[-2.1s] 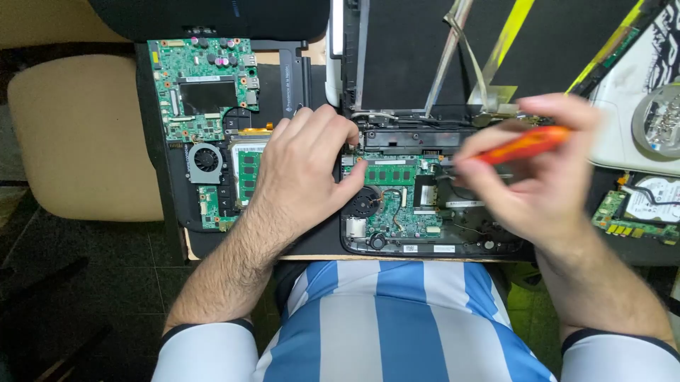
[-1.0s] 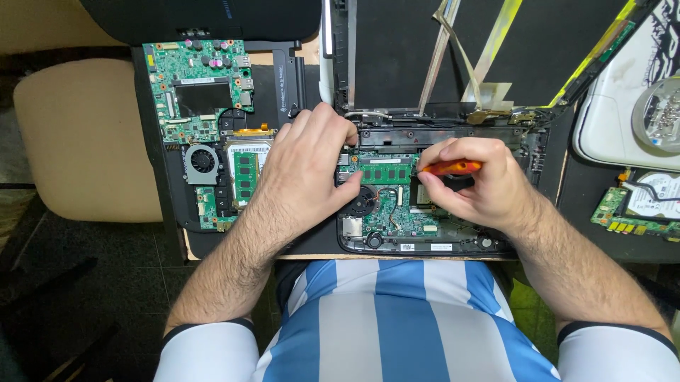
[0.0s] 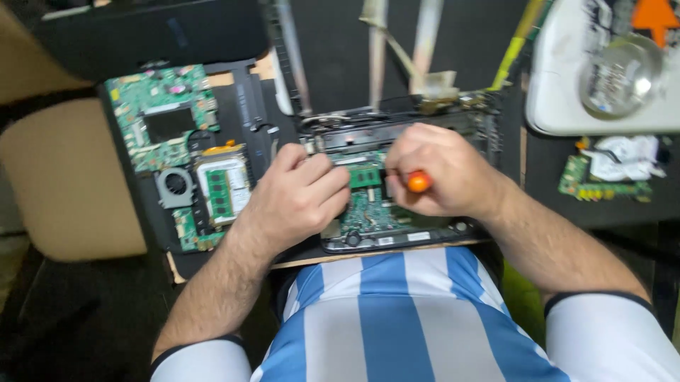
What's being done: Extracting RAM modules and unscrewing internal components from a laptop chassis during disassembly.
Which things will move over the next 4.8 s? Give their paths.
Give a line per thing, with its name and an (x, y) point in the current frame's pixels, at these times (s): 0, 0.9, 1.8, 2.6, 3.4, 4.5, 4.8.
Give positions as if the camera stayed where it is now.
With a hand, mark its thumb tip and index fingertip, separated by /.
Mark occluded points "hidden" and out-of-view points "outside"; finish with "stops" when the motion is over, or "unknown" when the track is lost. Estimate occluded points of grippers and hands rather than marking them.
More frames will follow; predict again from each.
red and orange screwdriver: (419, 181) (666, 217) (638, 190) (602, 223) (426, 191) (412, 195) (414, 189)
green RAM module: (364, 176) (613, 195) (602, 181) (622, 170) stops
left hand: (356, 186)/(337, 198) (399, 254)/(389, 247) (361, 242)/(353, 245) (391, 218)/(380, 220) (406, 217)/(399, 200) (401, 216)/(396, 202) (400, 217)/(395, 203)
right hand: (387, 179)/(402, 179) (616, 213)/(648, 221) (606, 192)/(619, 174) (577, 227)/(567, 218) (424, 187)/(413, 170) (403, 196)/(418, 181) (403, 188)/(415, 177)

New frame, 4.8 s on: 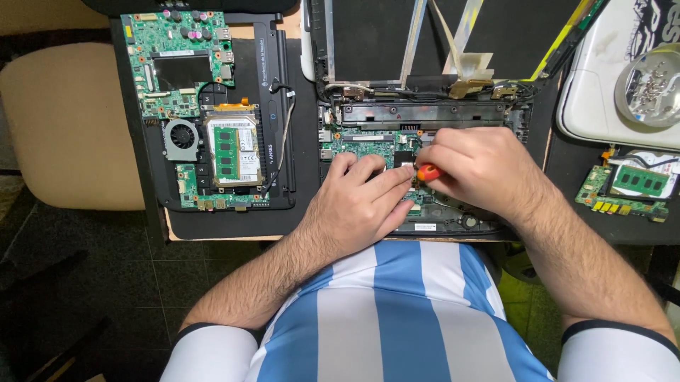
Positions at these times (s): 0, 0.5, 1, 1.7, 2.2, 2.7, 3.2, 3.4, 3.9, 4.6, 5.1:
red and orange screwdriver: (426, 173) (474, 164) (455, 167) (452, 173) (456, 172) (451, 167) (447, 159) (464, 152) (607, 160) outside (482, 146)
right hand: (415, 171)/(429, 160) (459, 170)/(454, 147) (433, 172)/(441, 156) (436, 198)/(463, 157) (447, 192)/(449, 168) (471, 168)/(438, 170) (458, 173)/(429, 144) (457, 162)/(442, 138) (641, 179)/(615, 143) outside (462, 159)/(453, 162)

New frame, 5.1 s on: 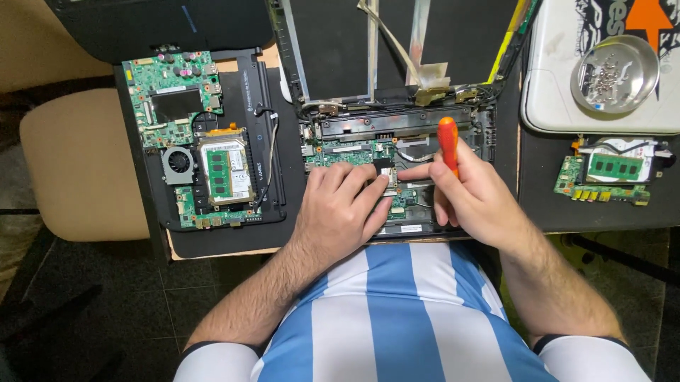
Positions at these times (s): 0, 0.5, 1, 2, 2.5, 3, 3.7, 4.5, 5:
red and orange screwdriver: (449, 147) (465, 145) (436, 148) outside (664, 158) (654, 147) outside outside outside
small wireless card with white label: (389, 177) (389, 177) (400, 189) (659, 165) hidden hidden (650, 154) (652, 148) (650, 156)
left hand: (390, 195)/(385, 180) (396, 203)/(397, 178) (396, 207)/(403, 187) (420, 219)/(422, 189) (428, 224)/(427, 213) (432, 226)/(430, 217) (425, 224)/(423, 219) stops
right hand: (432, 161)/(426, 165) (422, 177)/(455, 166) (406, 193)/(424, 166) (676, 171)/outside (673, 173)/(678, 154) (648, 158)/outside outside (674, 149)/outside outside

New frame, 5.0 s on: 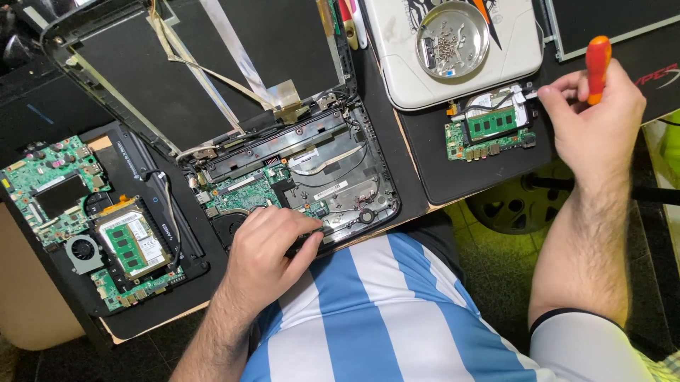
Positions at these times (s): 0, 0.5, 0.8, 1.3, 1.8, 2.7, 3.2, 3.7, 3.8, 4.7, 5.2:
red and orange screwdriver: (596, 72) (490, 154) (463, 167) (426, 165) (421, 189) (304, 233) (299, 242) (307, 238) (312, 240) (304, 230) (310, 211)
left hand: (319, 233)/(317, 229) (298, 232)/(298, 237) (232, 245)/(226, 270) (253, 257)/(246, 256) (270, 247)/(262, 238) (290, 254)/(290, 239) (289, 255)/(289, 242) (289, 255)/(288, 242) (287, 253)/(286, 245) (224, 247)/(229, 250) (224, 247)/(229, 251)
right hand: (549, 90)/(581, 99) (453, 159)/(466, 146) (436, 166)/(439, 188) (406, 162)/(414, 158) (376, 173)/(392, 179) (297, 238)/(303, 225) (309, 254)/(285, 220) (311, 261)/(301, 217) (310, 264)/(309, 238) (311, 231)/(297, 233) (322, 210)/(303, 200)

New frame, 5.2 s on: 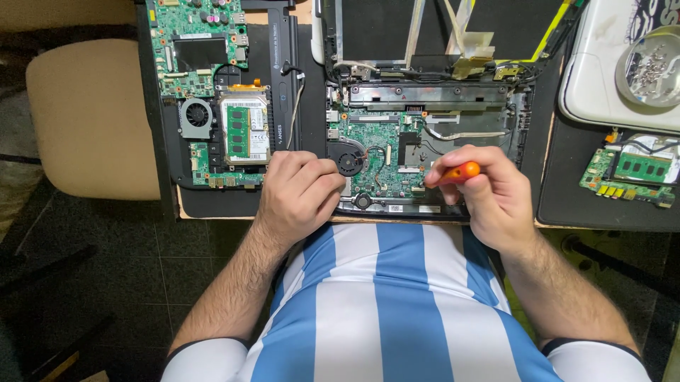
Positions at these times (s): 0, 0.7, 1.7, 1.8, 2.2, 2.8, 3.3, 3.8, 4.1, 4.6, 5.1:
red and orange screwdriver: (455, 175) (449, 184) (449, 185) (449, 184) (449, 186) (441, 198) (443, 189) (442, 187) (449, 188) (450, 187) (476, 185)
left hand: (339, 174)/(341, 180) (400, 210)/(404, 196) (402, 202)/(401, 196) (402, 203)/(402, 196) (401, 202)/(402, 196) (401, 203)/(401, 196) (402, 203)/(401, 196) (402, 203)/(399, 197) (402, 203)/(400, 197) (402, 201)/(400, 196) (405, 181)/(399, 194)
right hand: (477, 179)/(446, 162) (466, 191)/(438, 174) (467, 191)/(441, 176) (468, 189)/(442, 174) (465, 192)/(439, 176) (455, 209)/(442, 188) (459, 202)/(420, 173) (430, 192)/(423, 167) (438, 194)/(431, 171) (439, 192)/(433, 171) (467, 185)/(465, 169)

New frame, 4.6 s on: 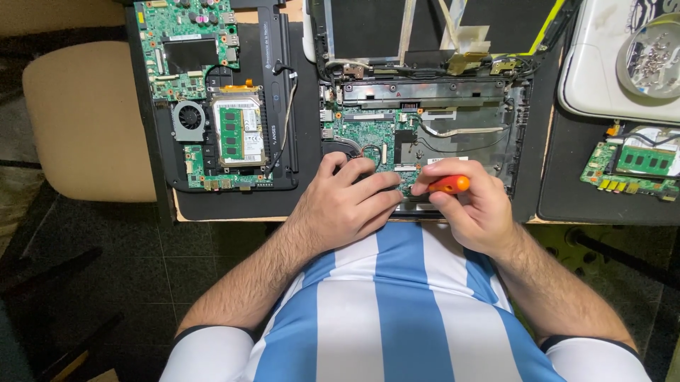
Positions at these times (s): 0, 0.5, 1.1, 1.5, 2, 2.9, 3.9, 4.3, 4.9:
red and orange screwdriver: (446, 186) (474, 183) (481, 179) (460, 188) (448, 208) (438, 213) stops
left hand: (398, 201)/(396, 196) (401, 180)/(396, 193) (400, 179)/(399, 184) (395, 191)/(393, 183) (394, 182)/(397, 185) (403, 180)/(393, 184) (398, 179)/(392, 187) stops
right hand: (435, 191)/(429, 169) (464, 184)/(462, 167) (471, 178)/(470, 165) (450, 190)/(450, 177) (431, 207)/(431, 195) (425, 219)/(451, 211) (454, 227)/(439, 211) (453, 229)/(435, 216) (439, 250)/(450, 214)

